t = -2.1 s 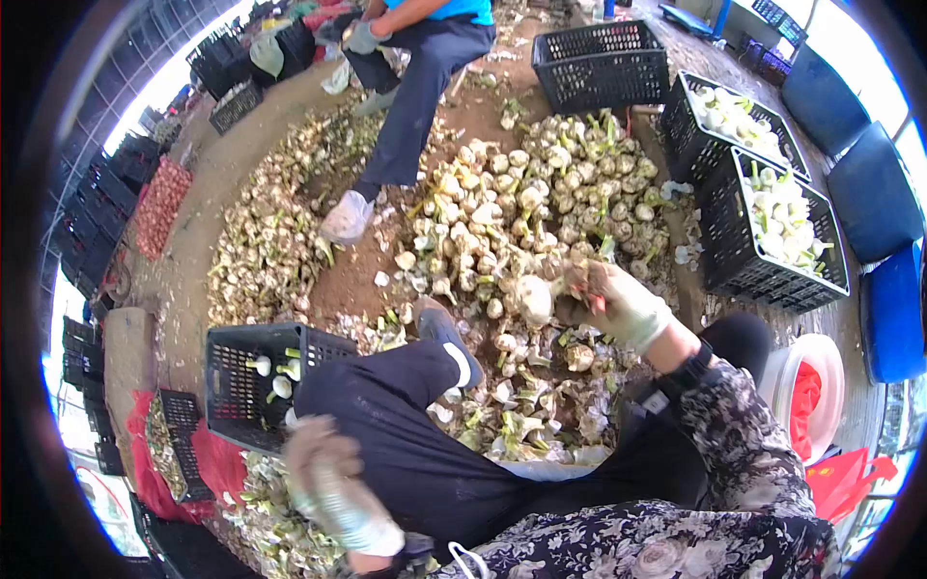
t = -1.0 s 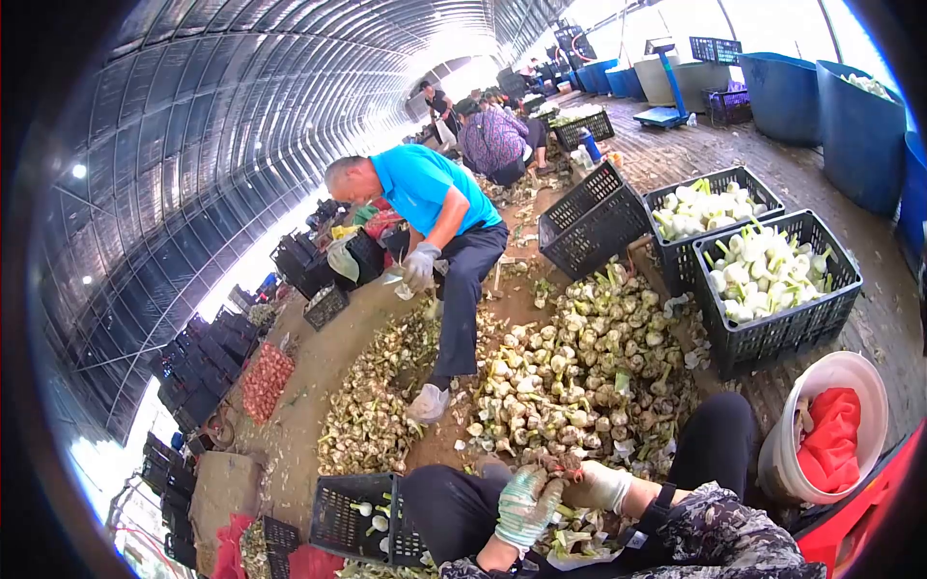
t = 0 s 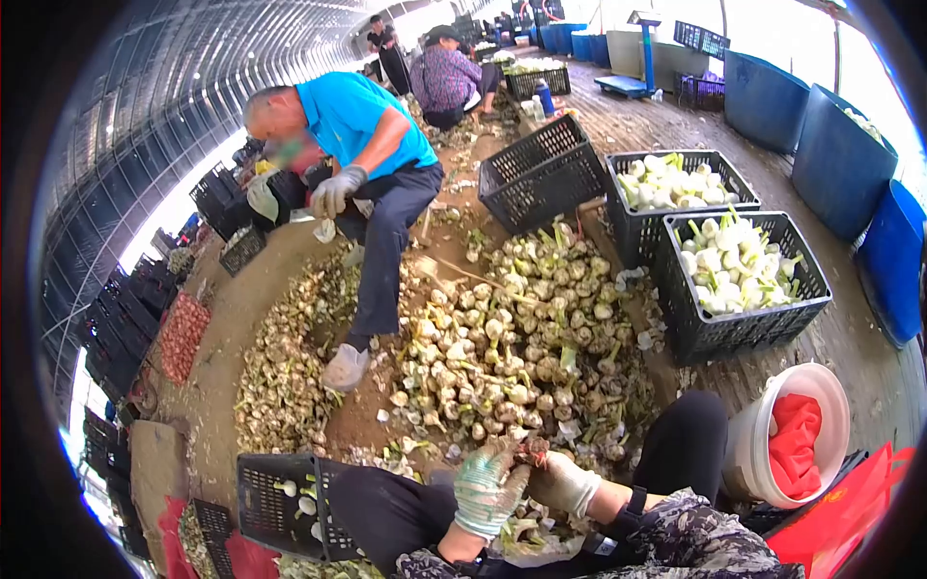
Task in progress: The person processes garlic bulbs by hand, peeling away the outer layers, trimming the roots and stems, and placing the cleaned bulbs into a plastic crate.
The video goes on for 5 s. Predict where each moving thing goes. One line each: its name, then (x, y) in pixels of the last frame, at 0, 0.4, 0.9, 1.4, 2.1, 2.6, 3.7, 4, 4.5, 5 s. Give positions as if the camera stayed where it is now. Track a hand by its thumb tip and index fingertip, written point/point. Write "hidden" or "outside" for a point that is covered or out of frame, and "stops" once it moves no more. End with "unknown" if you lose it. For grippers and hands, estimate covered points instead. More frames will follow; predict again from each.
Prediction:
garlic bulb with green stem: hidden hidden hidden (482, 471) (483, 471) (517, 476) (500, 451) (497, 452) (496, 454) (488, 462)
small red-handled knife: (533, 456) (526, 456) (528, 459) (530, 437) (524, 451) hidden (525, 468) (531, 470) (540, 472) (540, 475)
left hand: (528, 469)/(513, 451) (507, 457)/(505, 452) (511, 462)/(512, 456) (468, 443)/(474, 455) (481, 456)/(488, 450) (536, 489)/(531, 461) (514, 471)/(489, 428) (510, 465)/(485, 429) (476, 449)/(494, 440) (483, 471)/(488, 453)
right hand: (526, 446)/(511, 450) (530, 454)/(507, 449) (519, 456)/(501, 455) (543, 418)/(538, 391) (517, 428)/(511, 409) (508, 481)/(493, 461) (510, 440)/(510, 439) (514, 449)/(513, 436) (516, 452)/(515, 442) (549, 466)/(527, 447)

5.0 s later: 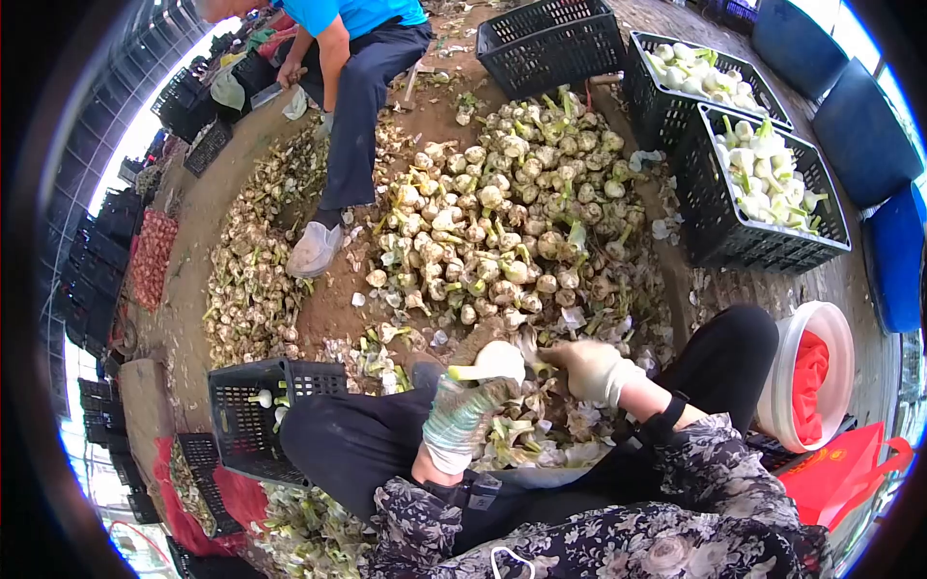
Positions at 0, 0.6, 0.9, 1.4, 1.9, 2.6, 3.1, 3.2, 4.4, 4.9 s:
garlic bulb with green stem: (498, 363) (512, 363) (516, 360) (472, 380) (467, 384) (504, 382) (493, 386) (492, 384) (476, 420) (469, 386)
small red-handled knife: (570, 384) (568, 387) (567, 389) hidden hidden (541, 397) (554, 388) (551, 403) (556, 415) (534, 377)
left hand: (495, 378)/(496, 350) (532, 383)/(507, 342) (526, 380)/(508, 337) (436, 364)/(443, 343) (427, 361)/(439, 365) (487, 350)/(482, 325) (474, 365)/(475, 339) (471, 358)/(476, 343) (433, 388)/(442, 372) (442, 362)/(450, 321)
right hand: (565, 367)/(538, 340) (535, 363)/(549, 349) (540, 359)/(537, 344) (541, 385)/(534, 378) (543, 347)/(544, 340) (519, 369)/(511, 365) (532, 361)/(525, 367) (525, 368)/(517, 374) (530, 388)/(519, 388) (511, 356)/(504, 361)

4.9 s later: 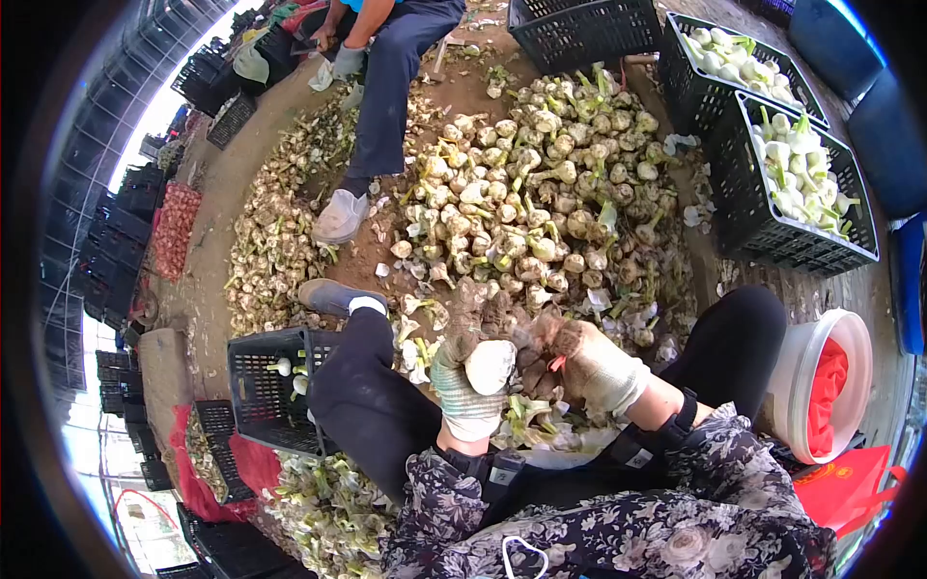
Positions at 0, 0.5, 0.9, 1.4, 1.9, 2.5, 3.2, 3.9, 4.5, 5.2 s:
garlic bulb with green stem: (490, 366) (468, 350) (545, 335) (650, 265) hidden hidden hidden hidden hidden hidden
garlic bulb with green stem: (585, 332) (585, 332) (585, 332) (585, 332) (564, 327) (528, 317) (549, 323) (536, 317) (539, 329) (547, 327)
small red-handled knife: (556, 362) (560, 372) (563, 378) (688, 265) (652, 292) (598, 329) hidden hidden hidden (598, 356)
left hand: (463, 341)/(474, 298) (448, 325)/(461, 294) (485, 318)/(505, 305) (488, 321)/(506, 311) (494, 319)/(505, 315) (504, 323)/(517, 293) (570, 349)/(533, 295) (535, 323)/(524, 298) (512, 314)/(544, 314) (552, 330)/(530, 302)
right hand: (535, 339)/(527, 343) (556, 368)/(553, 351) (544, 353)/(539, 330) (676, 247)/(662, 246) (584, 338)/(570, 317) (585, 290)/(570, 276) (571, 324)/(569, 307) (557, 328)/(561, 307) (569, 326)/(569, 314) (571, 324)/(567, 313)

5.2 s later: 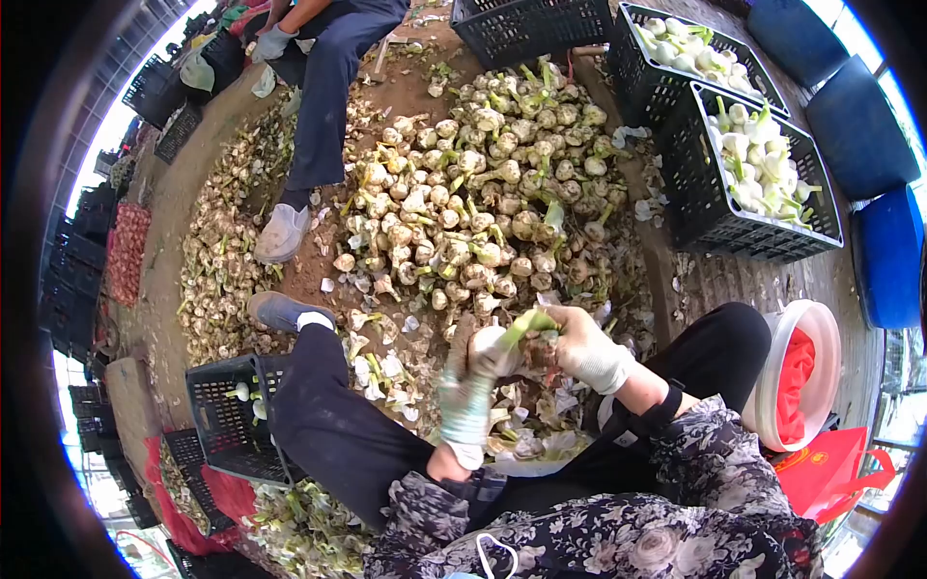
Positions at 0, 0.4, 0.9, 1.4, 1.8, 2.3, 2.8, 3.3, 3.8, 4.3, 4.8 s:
garlic bulb with green stem: (492, 350) (487, 362) (491, 373) (469, 403) (501, 368) (455, 361) (466, 364) (464, 364) (474, 361) (472, 369) (474, 373)
small red-handled knife: (549, 376) (569, 356) (547, 416) (597, 382) (568, 426) (533, 409) (502, 393) (515, 393) (515, 371) (527, 385) (528, 386)
left hand: (496, 356)/(473, 321) (452, 360)/(499, 337) (466, 347)/(498, 342) (442, 384)/(482, 379) (474, 338)/(500, 336) (401, 342)/(422, 327) (428, 343)/(438, 343) (433, 345)/(423, 337) (441, 343)/(446, 345) (455, 345)/(461, 354) (438, 348)/(456, 354)
right hand: (517, 347)/(513, 333) (538, 322)/(517, 323) (517, 391)/(500, 380) (559, 341)/(531, 344) (519, 414)/(508, 399) (565, 357)/(547, 349) (486, 356)/(488, 355) (486, 373)/(490, 357) (495, 340)/(496, 342) (495, 365)/(497, 359) (521, 363)/(507, 350)

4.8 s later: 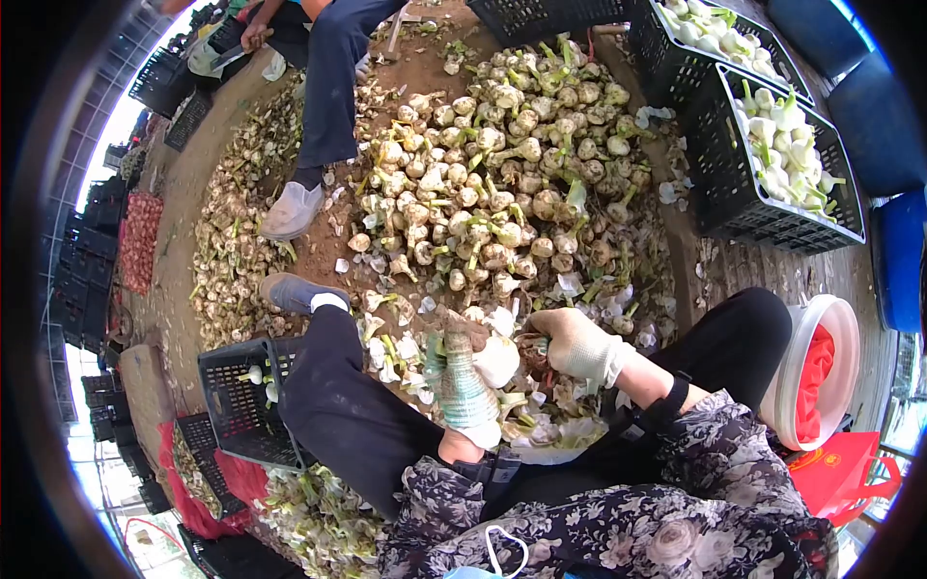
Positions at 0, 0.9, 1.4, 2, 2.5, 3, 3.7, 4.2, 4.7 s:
garlic bulb with green stem: (494, 359) (496, 369) (483, 368) (471, 338) (462, 349) (468, 339) (537, 343) hidden hidden
small red-handled knife: (549, 373) (548, 393) hidden hidden hidden hidden hidden hidden (564, 287)
left hand: (456, 333)/(475, 339) (478, 338)/(481, 336) (437, 316)/(464, 325) (417, 322)/(448, 321) (409, 322)/(437, 318) (418, 319)/(446, 310) (472, 324)/(498, 316) (468, 314)/(482, 308) (482, 301)/(509, 291)
right hand: (542, 349)/(528, 335) (520, 365)/(526, 359) (526, 357)/(496, 327) (513, 366)/(512, 340) (497, 359)/(498, 326) (533, 351)/(530, 321) (528, 358)/(529, 311) (591, 226)/(594, 234) (528, 249)/(527, 250)

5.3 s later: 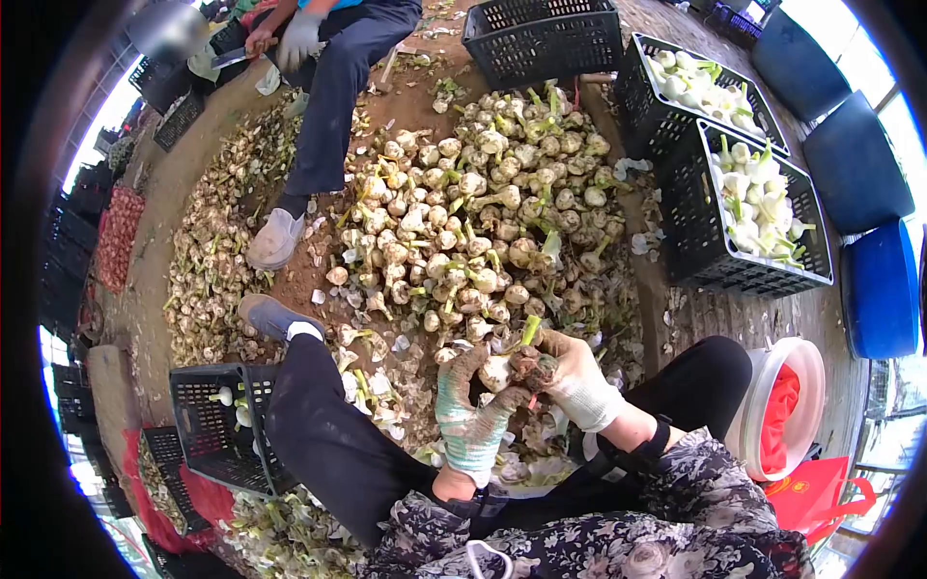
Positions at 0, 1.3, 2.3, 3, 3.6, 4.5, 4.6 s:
garlic bulb with green stem: (497, 372) (509, 387) (492, 384) (490, 379) (499, 395) (490, 385) (480, 385)
small red-handled knife: (532, 400) (586, 381) (543, 391) (539, 410) (543, 402) (532, 403) (522, 419)
left hand: (524, 394)/(486, 356) (484, 387)/(505, 355) (501, 407)/(492, 361) (500, 399)/(486, 356) (502, 410)/(500, 358) (502, 409)/(491, 349) (477, 383)/(468, 339)
right hand: (514, 360)/(514, 347) (552, 357)/(537, 356) (514, 367)/(511, 360) (511, 382)/(515, 376) (516, 375)/(513, 376) (507, 375)/(503, 371) (496, 387)/(495, 375)

